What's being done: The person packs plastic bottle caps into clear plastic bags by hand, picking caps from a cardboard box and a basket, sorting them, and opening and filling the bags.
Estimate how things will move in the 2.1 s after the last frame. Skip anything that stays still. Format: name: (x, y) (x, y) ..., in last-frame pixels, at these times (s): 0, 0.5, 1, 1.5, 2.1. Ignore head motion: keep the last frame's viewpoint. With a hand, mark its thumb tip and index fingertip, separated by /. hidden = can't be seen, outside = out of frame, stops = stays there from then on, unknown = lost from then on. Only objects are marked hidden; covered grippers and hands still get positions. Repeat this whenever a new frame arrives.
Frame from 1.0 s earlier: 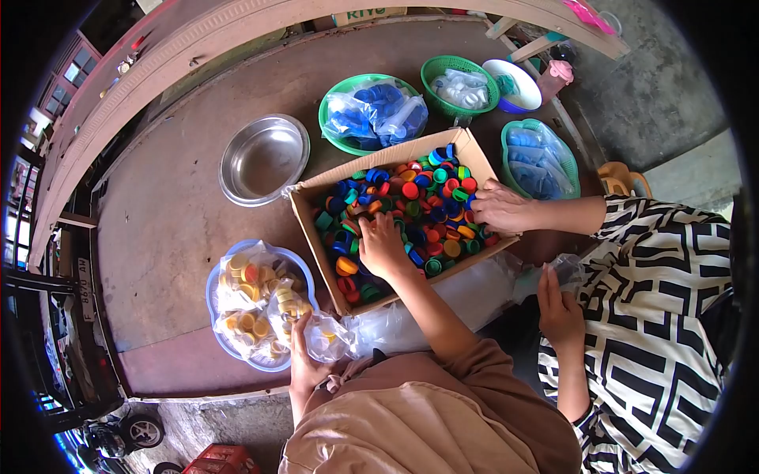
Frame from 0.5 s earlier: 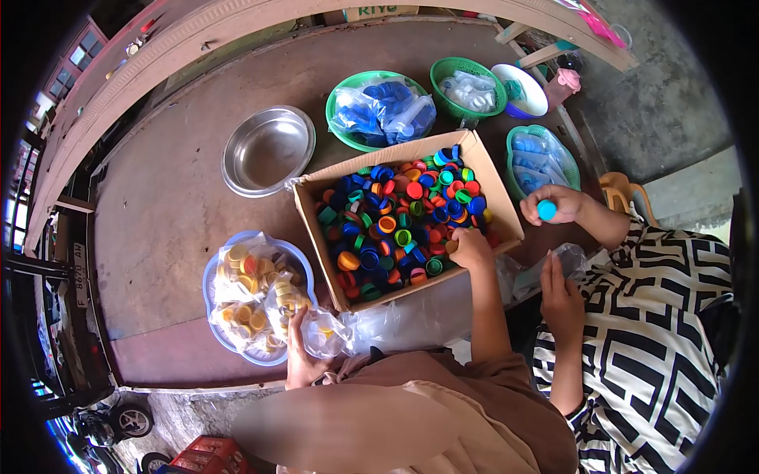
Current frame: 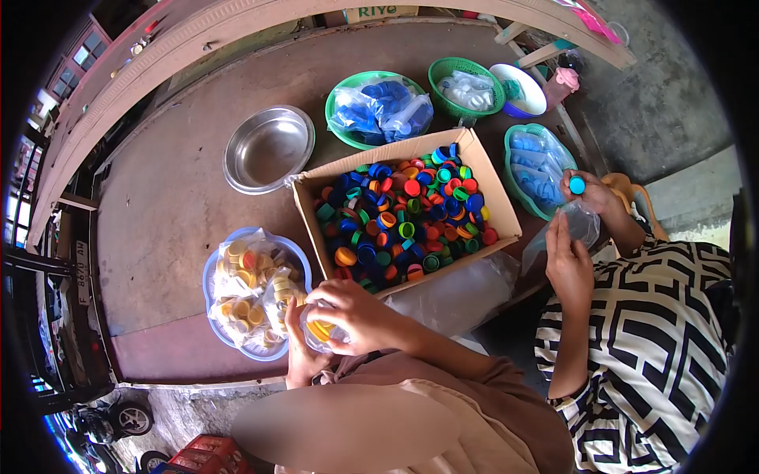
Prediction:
right hand: (330, 340)/(313, 316) (452, 237)/(463, 233) (465, 237)/(472, 232) (411, 243)/(415, 207) (458, 218)/(481, 206)

